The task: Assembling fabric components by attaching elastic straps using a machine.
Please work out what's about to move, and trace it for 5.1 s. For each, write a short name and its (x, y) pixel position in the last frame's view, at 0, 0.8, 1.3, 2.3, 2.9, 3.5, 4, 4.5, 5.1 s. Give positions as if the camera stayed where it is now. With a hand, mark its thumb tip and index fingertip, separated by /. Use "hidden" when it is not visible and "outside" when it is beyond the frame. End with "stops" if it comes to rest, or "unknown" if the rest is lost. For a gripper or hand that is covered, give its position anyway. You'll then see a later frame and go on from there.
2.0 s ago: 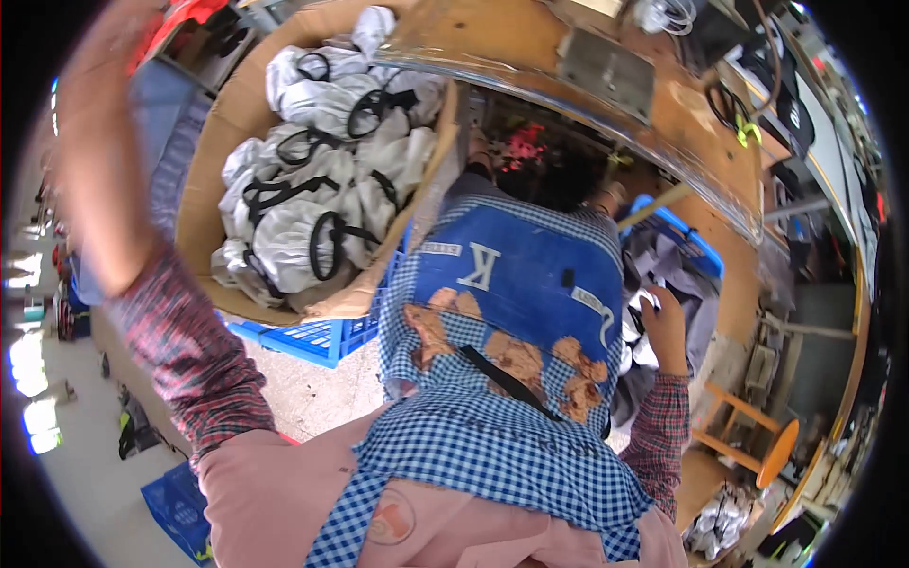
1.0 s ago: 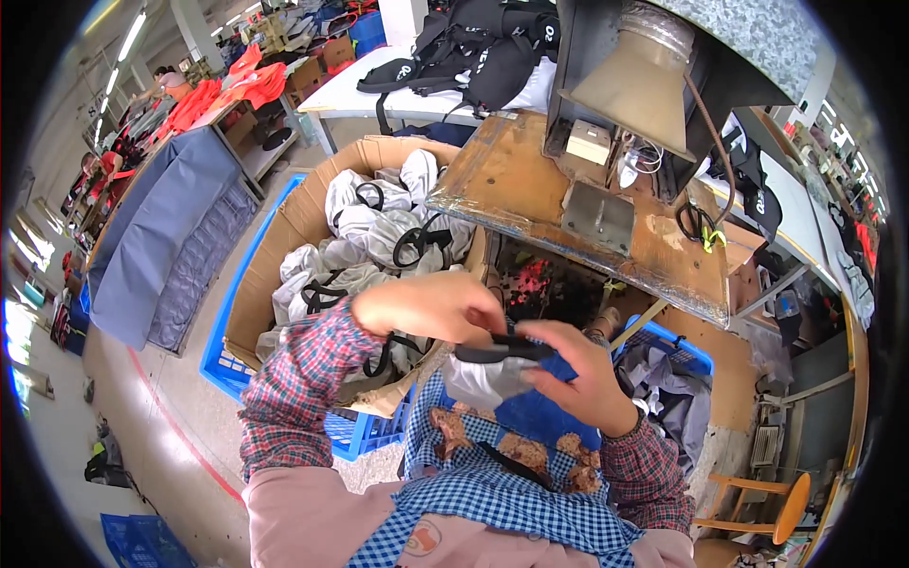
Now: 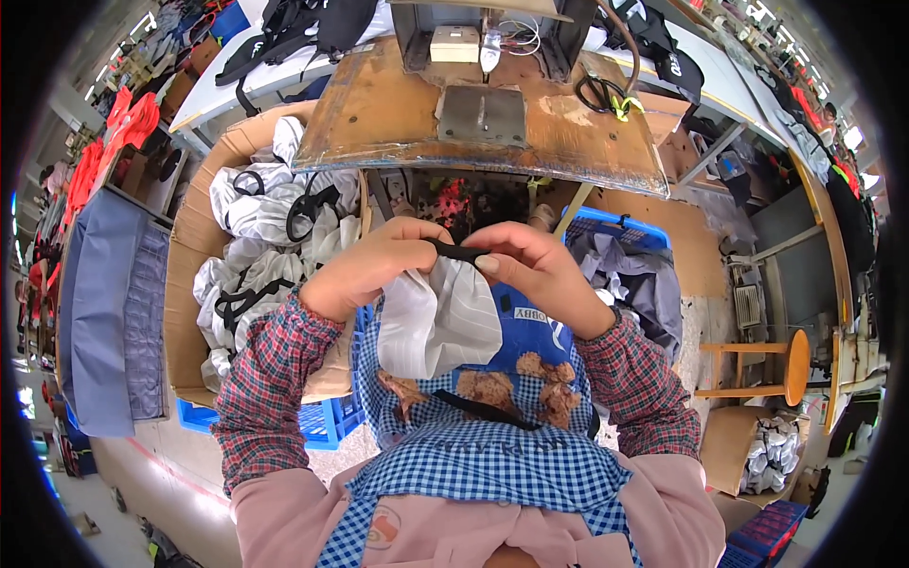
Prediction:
white fabric pouch with black elastic trim: (438, 312) (436, 313) (436, 258) (429, 109) (426, 106) (432, 114) (426, 141) (466, 168) (446, 227)
left hand: (437, 258)/(455, 258) (459, 294)/(461, 279) (467, 222)/(468, 211) (443, 98)/(455, 85) (452, 77)/(457, 89) (447, 84)/(464, 78) (443, 109)/(467, 99) (473, 168)/(477, 117) (462, 168)/(467, 171)
right hand: (482, 263)/(472, 250) (500, 285)/(472, 254) (508, 212)/(502, 200) (499, 83)/(496, 86) (500, 78)/(499, 81) (506, 75)/(502, 81) (498, 93)/(490, 101) (485, 145)/(477, 153) (489, 163)/(484, 178)

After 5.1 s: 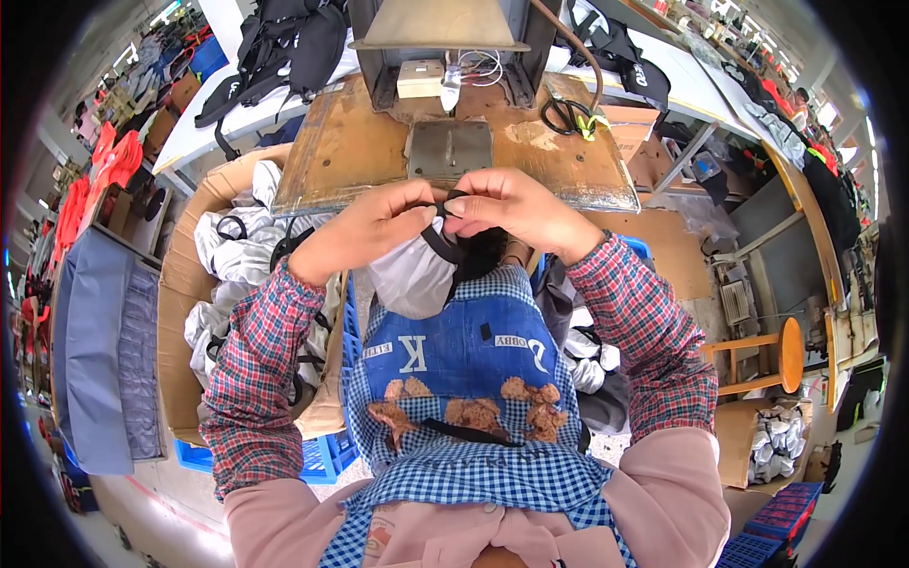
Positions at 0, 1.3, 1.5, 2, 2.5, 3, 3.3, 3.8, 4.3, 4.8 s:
white fabric pouch with black elastic trim: (418, 267) (425, 177) (426, 177) (430, 178) (430, 176) (428, 175) (416, 188) (396, 215) (400, 184) (409, 166)
left hand: (428, 210)/(434, 211) (436, 122)/(437, 121) (436, 122)/(437, 121) (436, 121)/(439, 122) (433, 118)/(440, 121) (432, 117)/(440, 122) (424, 130)/(431, 135) (421, 163)/(428, 163) (426, 132)/(425, 143) (426, 111)/(429, 123)
right hand: (454, 201)/(451, 216) (459, 114)/(453, 122) (460, 113)/(452, 121) (461, 111)/(452, 120) (461, 110)/(453, 120) (463, 107)/(455, 117) (469, 122)/(462, 136) (452, 181)/(447, 172) (459, 138)/(450, 139) (459, 116)/(450, 118)

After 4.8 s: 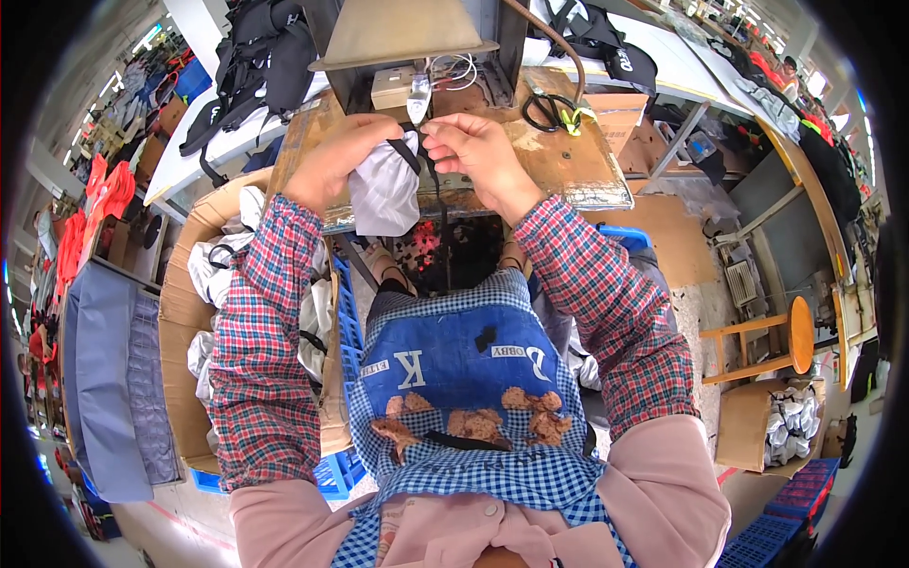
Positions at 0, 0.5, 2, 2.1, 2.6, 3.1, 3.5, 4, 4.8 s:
white fabric pouch with black elastic trim: (386, 185) (455, 272) hidden hidden hidden hidden hidden hidden hidden
white fabric pouch with black elastic trim: hidden hidden hidden hidden (276, 274) (263, 278) (372, 360) (409, 374) (413, 351)
left hand: (398, 127)/(403, 138) (453, 204)/(457, 199) (269, 288)/(263, 285) (271, 286)/(266, 284) (295, 296)/(290, 292) (244, 285)/(234, 281) (363, 343)/(364, 319) (399, 371)/(401, 322) (415, 330)/(436, 304)
right hand: (433, 128)/(425, 130) (459, 242)/(450, 214) (549, 286)/(545, 275) (547, 282)/(543, 271) (484, 293)/(478, 282) (473, 290)/(468, 276) (405, 320)/(380, 290) (416, 339)/(403, 326) (447, 321)/(428, 301)

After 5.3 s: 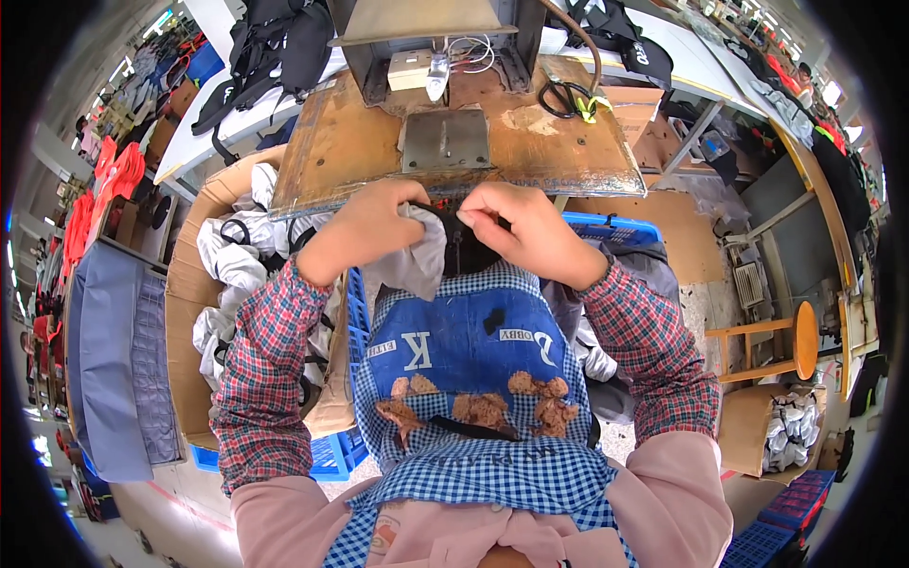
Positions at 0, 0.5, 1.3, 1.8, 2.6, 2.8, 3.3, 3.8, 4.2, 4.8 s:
white fabric pouch with black elastic trim: (412, 256) (386, 179) (386, 152) (388, 150) (385, 171) (374, 203) (372, 228) (403, 226) (415, 264) (414, 238)
left hand: (417, 231)/(423, 215) (406, 140)/(407, 139) (410, 112)/(412, 119) (404, 112)/(412, 110) (401, 134)/(410, 130) (387, 169)/(401, 164) (379, 192)/(400, 178) (398, 199)/(406, 167) (412, 216)/(417, 184) (420, 185)/(420, 187)
right hand: (471, 223)/(472, 213) (461, 140)/(463, 142) (455, 108)/(455, 112) (454, 106)/(454, 110) (456, 121)/(450, 128) (456, 159)/(450, 170) (453, 136)/(447, 155) (422, 181)/(420, 189) (429, 192)/(426, 198) (450, 172)/(446, 179)

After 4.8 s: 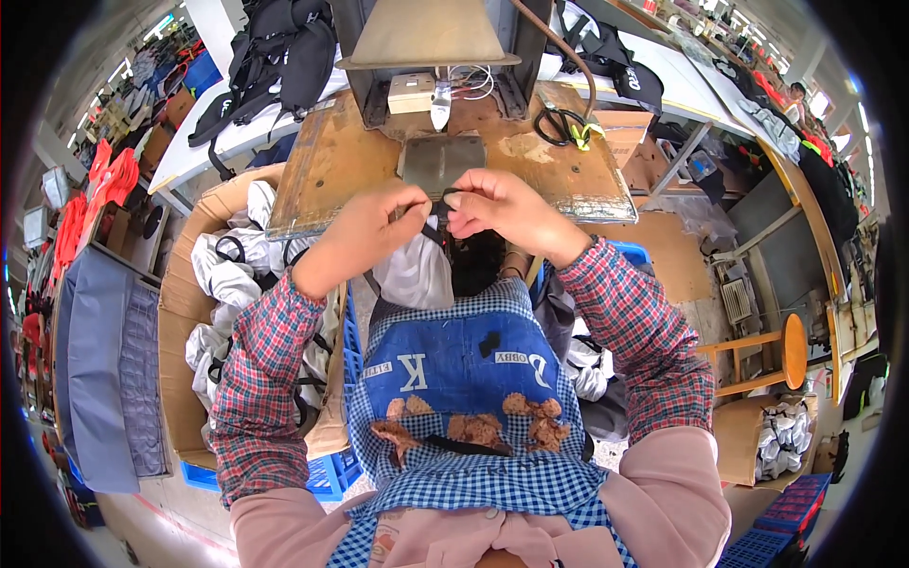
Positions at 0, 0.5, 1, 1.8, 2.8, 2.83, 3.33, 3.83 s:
white fabric pouch with black elastic trim: (415, 264) (429, 197) (437, 188) (440, 186) (444, 192) (444, 198) (420, 227) (423, 206)
left hand: (423, 212)/(421, 214) (425, 147)/(427, 155) (426, 137)/(429, 142) (421, 137)/(429, 141) (418, 143)/(427, 148) (415, 147)/(425, 153) (420, 164)/(427, 169) (421, 148)/(421, 157)
right hand: (452, 200)/(446, 206) (451, 145)/(447, 148) (454, 133)/(447, 137) (453, 130)/(448, 136) (476, 127)/(470, 133) (482, 130)/(475, 137) (449, 186)/(442, 187) (450, 157)/(445, 160)

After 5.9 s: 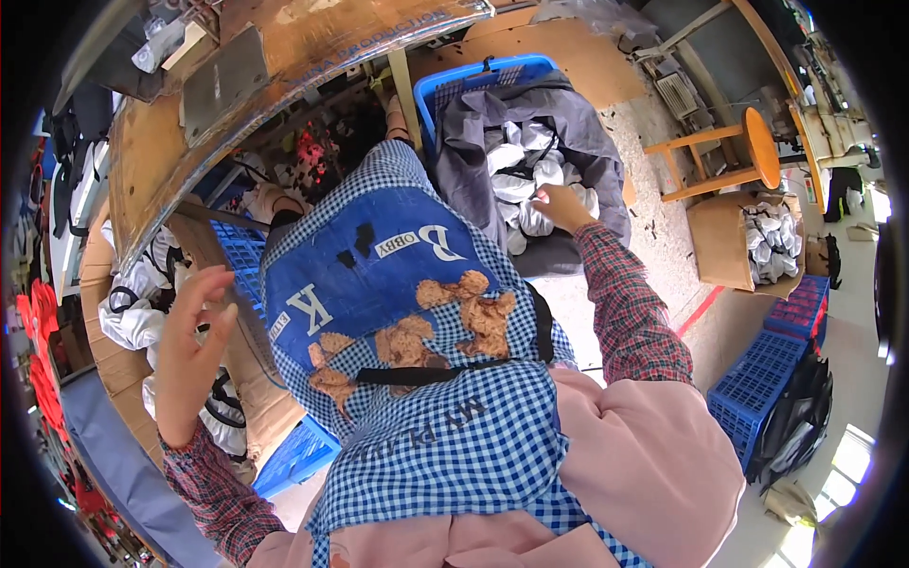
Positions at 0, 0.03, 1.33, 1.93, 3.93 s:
large grey-purple cloth liner: (528, 170) (528, 170) (528, 170) (528, 170) (496, 144)
left hand: (223, 310)/(222, 274) (227, 313)/(226, 276) (490, 209)/(475, 185) (527, 259)/(523, 249) (261, 230)/(253, 224)
right hand: (531, 204)/(540, 197) (523, 212)/(533, 205) (471, 67)/(473, 58) (484, 28)/(484, 21) (497, 55)/(496, 52)

